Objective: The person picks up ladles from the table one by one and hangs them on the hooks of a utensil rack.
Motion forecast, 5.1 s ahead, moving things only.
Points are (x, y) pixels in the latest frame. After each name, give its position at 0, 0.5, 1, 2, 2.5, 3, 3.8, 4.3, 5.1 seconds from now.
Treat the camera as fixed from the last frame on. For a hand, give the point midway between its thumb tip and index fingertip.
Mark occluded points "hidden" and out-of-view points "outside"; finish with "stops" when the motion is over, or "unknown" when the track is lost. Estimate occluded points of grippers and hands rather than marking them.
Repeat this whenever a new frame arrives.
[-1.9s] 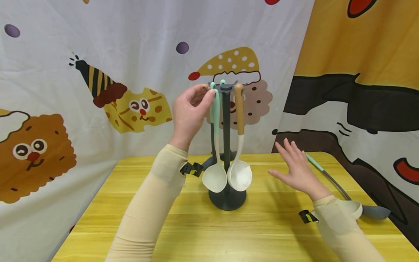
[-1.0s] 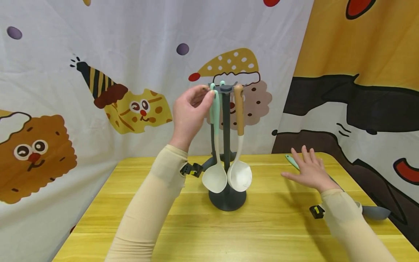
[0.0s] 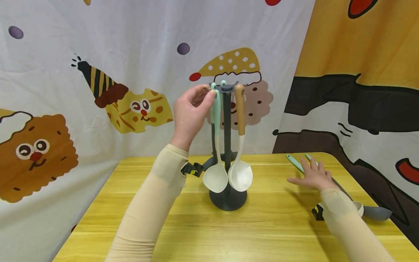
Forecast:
white ladle with mint handle: (299, 167) (299, 167) (299, 167) (317, 183) hidden hidden (312, 177) (307, 171) (298, 157)
right hand: (297, 169) (302, 172) (307, 178) (310, 185) unknown

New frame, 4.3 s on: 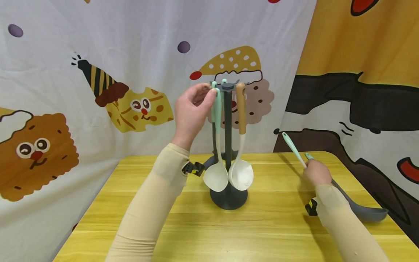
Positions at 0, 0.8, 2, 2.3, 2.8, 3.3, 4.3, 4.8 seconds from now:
white ladle with mint handle: (308, 171) (299, 157) (276, 132) (271, 129) (268, 128) (264, 127) (256, 128) (253, 128)
right hand: (308, 170) (299, 155) (275, 134) (271, 132) (267, 132) (264, 130) (256, 132) (253, 132)

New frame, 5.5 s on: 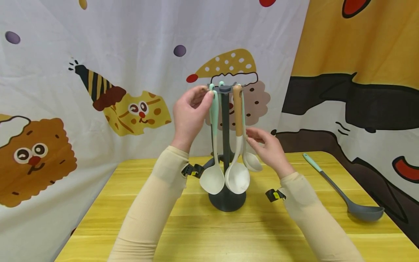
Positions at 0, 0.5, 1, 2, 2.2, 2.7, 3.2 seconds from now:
right hand: (248, 134) (249, 135) (256, 141) (281, 150) (285, 151) (297, 154) (311, 156)

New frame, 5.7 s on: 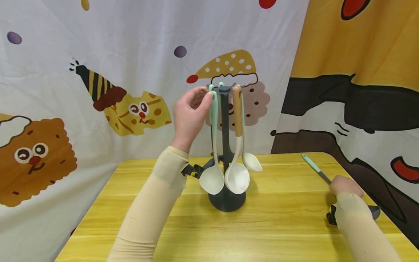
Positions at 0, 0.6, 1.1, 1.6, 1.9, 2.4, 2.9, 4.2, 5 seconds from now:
gray ladle with mint handle: hidden hidden (326, 174) (316, 162) (311, 158) (303, 153) (289, 149) (262, 145) (241, 151)

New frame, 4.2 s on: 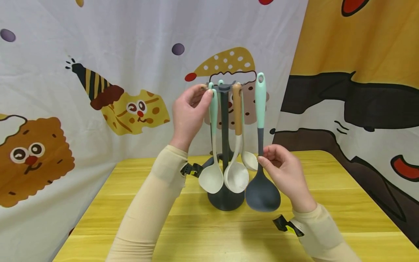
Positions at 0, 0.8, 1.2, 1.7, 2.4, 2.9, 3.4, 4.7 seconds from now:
gray ladle with mint handle: (261, 144) (240, 150) (236, 153) (232, 154) (225, 152) stops
right hand: (263, 157) (242, 164) (239, 167) (235, 166) (225, 164) (227, 162) (229, 160) unknown

